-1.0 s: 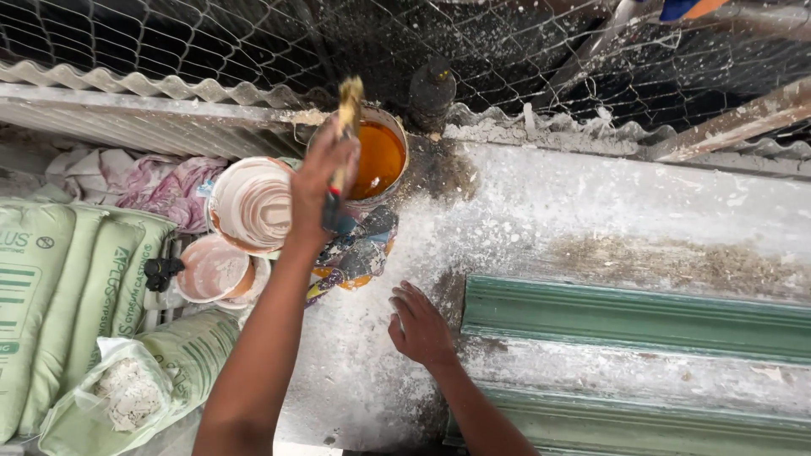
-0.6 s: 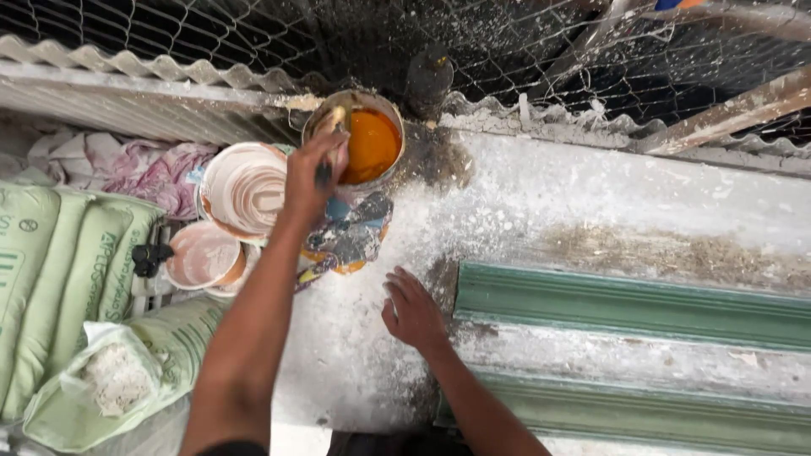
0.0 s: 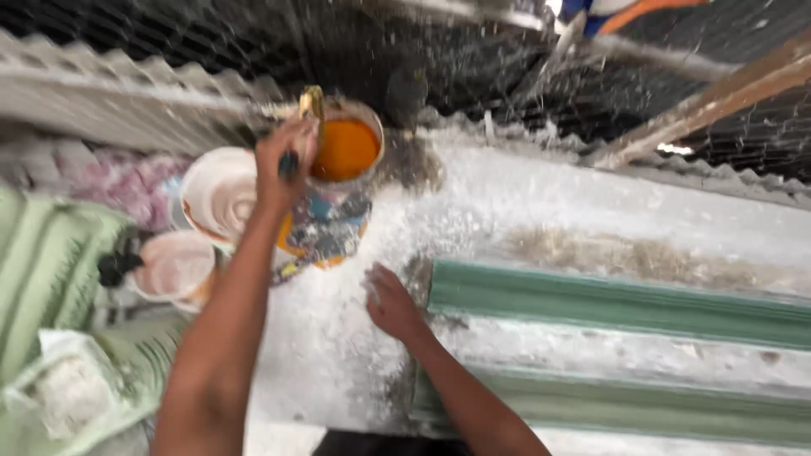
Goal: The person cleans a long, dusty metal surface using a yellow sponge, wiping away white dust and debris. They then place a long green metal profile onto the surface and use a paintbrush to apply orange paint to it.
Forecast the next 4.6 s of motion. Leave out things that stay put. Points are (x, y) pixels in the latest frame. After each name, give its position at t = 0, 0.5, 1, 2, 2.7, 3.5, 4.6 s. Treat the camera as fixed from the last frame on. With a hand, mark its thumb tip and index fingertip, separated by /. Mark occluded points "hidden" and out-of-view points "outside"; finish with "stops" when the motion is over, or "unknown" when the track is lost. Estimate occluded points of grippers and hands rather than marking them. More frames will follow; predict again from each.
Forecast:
paintbrush with wooden handle and black tip: (303, 129) (289, 123) (378, 205) outside outside outside outside
left hand: (317, 132)/(317, 122) (280, 112)/(265, 101) (360, 197)/(370, 181) outside outside outside outside
right hand: (371, 290)/(366, 277) (473, 341)/(481, 328) (565, 450)/(559, 439) outside outside outside outside

